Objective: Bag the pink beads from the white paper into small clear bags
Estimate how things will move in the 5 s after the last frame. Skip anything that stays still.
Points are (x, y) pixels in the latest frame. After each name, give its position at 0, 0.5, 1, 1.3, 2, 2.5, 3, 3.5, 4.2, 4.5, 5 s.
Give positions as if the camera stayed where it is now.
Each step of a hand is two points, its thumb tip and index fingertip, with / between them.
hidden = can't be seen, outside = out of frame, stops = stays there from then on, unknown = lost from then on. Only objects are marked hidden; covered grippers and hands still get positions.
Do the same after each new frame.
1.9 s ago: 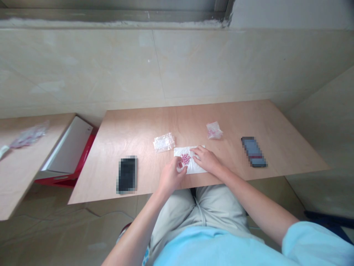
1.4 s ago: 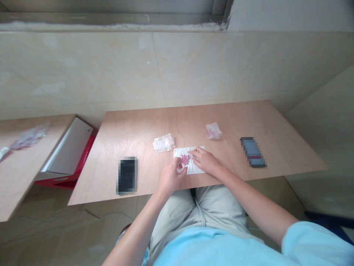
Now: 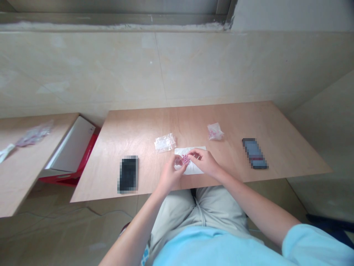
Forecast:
small clear zip bag: (178, 163) (177, 167) (179, 167) (180, 168) (181, 169) (179, 170) (180, 170) (181, 167) (181, 171) stops
left hand: (188, 164)/(184, 162) (176, 153)/(177, 152) (190, 165)/(189, 164) (190, 165)/(189, 163) (184, 159)/(184, 158) (183, 159)/(183, 157) (183, 159)/(184, 157) (193, 168)/(193, 164) (185, 159)/(184, 158) stops
right hand: (190, 157)/(188, 157) (193, 159)/(192, 158) (192, 153)/(190, 154) (199, 149)/(197, 150) (195, 159)/(193, 159) (193, 161)/(191, 159) (193, 161)/(193, 161) (190, 161)/(188, 160) (196, 158)/(194, 157) (194, 161)/(193, 161) (193, 161)/(193, 160)

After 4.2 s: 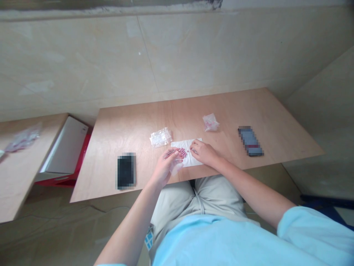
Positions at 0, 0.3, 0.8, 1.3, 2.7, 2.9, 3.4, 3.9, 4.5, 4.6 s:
small clear zip bag: (176, 165) (175, 165) (176, 165) (178, 163) (174, 166) (175, 166) (179, 159) (181, 157) (185, 156) (185, 156)
left hand: (179, 152)/(179, 151) (179, 153)/(178, 151) (180, 153)/(179, 152) (187, 159)/(186, 156) (177, 151)/(177, 150) (178, 152)/(178, 150) (189, 160)/(188, 158) (184, 156)/(183, 154) (182, 154)/(180, 153) (182, 154)/(179, 153)
right hand: (191, 151)/(189, 150) (190, 154)/(189, 153) (189, 153)/(189, 153) (186, 152)/(184, 153) (190, 154)/(189, 153) (190, 153)/(189, 152) (187, 151)/(185, 150) (186, 157)/(184, 158) (191, 153)/(191, 154) (191, 152)/(192, 153)

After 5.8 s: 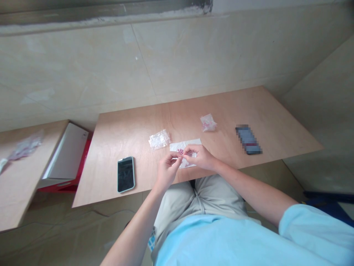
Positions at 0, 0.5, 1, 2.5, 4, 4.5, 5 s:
small clear zip bag: (183, 159) (182, 158) (181, 157) (208, 125) stops
left hand: (183, 158)/(182, 158) (180, 156)/(179, 158) (175, 155)/(175, 157) (137, 178)/(133, 177) (119, 185)/(115, 178) (131, 186)/(115, 175) (131, 184)/(117, 172)
right hand: (184, 157)/(184, 158) (184, 154)/(185, 155) (187, 150)/(188, 151) (217, 134)/(218, 129) (210, 151)/(208, 148) stops

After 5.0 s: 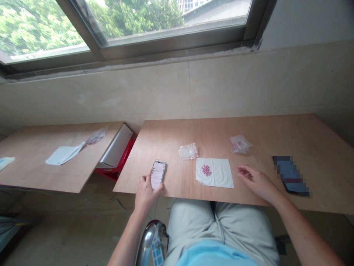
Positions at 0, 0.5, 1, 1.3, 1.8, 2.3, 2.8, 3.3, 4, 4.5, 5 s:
small clear zip bag: hidden hidden hidden hidden (185, 152) (217, 190) (215, 193) (216, 195) (213, 192) (214, 195) (216, 196)
left hand: (161, 182)/(152, 169) (180, 170)/(180, 158) (190, 157)/(191, 153) (190, 154)/(192, 152) (187, 155)/(189, 154) (214, 196)/(218, 196) (225, 211)/(220, 182) (226, 209)/(221, 188) (222, 199)/(216, 186) (223, 201)/(221, 197) (222, 201)/(220, 198)
right hand: (241, 175)/(237, 170) (240, 176)/(236, 171) (241, 176)/(236, 171) (240, 175)/(235, 172) (236, 176)/(232, 171) (220, 185)/(218, 186) (217, 192)/(216, 180) (218, 193)/(216, 180) (218, 191)/(217, 184) (222, 205)/(208, 198) (218, 201)/(218, 209)

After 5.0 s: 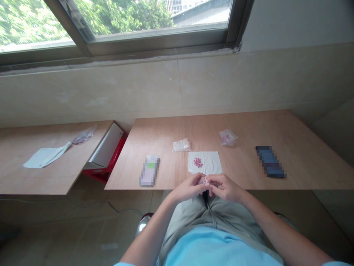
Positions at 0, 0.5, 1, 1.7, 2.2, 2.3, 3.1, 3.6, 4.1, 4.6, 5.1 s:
small clear zip bag: (206, 183) (202, 192) hidden hidden (194, 181) (191, 180) (194, 176) (193, 172) (194, 172) (193, 171) (192, 168)
left hand: (211, 186)/(209, 185) (207, 202)/(209, 192) (201, 199)/(206, 191) (201, 196)/(203, 191) (193, 182)/(195, 180) (191, 180)/(193, 178) (196, 177)/(194, 177) (196, 173)/(194, 172) (196, 172)/(194, 172) (196, 172)/(194, 170) (197, 168)/(195, 167)
right hand: (208, 187)/(208, 194) (208, 205)/(202, 202) (203, 209)/(199, 203) (203, 203)/(198, 199) (202, 198)/(190, 184) (203, 195)/(191, 182) (206, 166)/(204, 164) (203, 165)/(204, 164) stops

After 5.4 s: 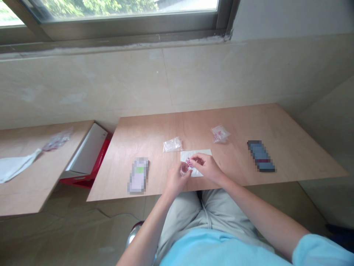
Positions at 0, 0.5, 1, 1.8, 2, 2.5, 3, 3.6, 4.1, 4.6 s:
left hand: (191, 170)/(189, 169) (186, 163)/(186, 163) (191, 166)/(188, 165) (187, 164)/(185, 163) (189, 165)/(187, 164) (193, 168)/(192, 164) (185, 163)/(183, 160) (191, 167)/(190, 164) (191, 166)/(190, 163) (187, 163)/(187, 162)
right hand: (192, 160)/(191, 161) (193, 168)/(196, 166) (196, 157)/(196, 159) (194, 166)/(194, 165) (193, 165)/(194, 165) (190, 162)/(188, 162) (193, 167)/(195, 166) (196, 155)/(194, 156) (198, 158)/(196, 159) (196, 166)/(193, 163)

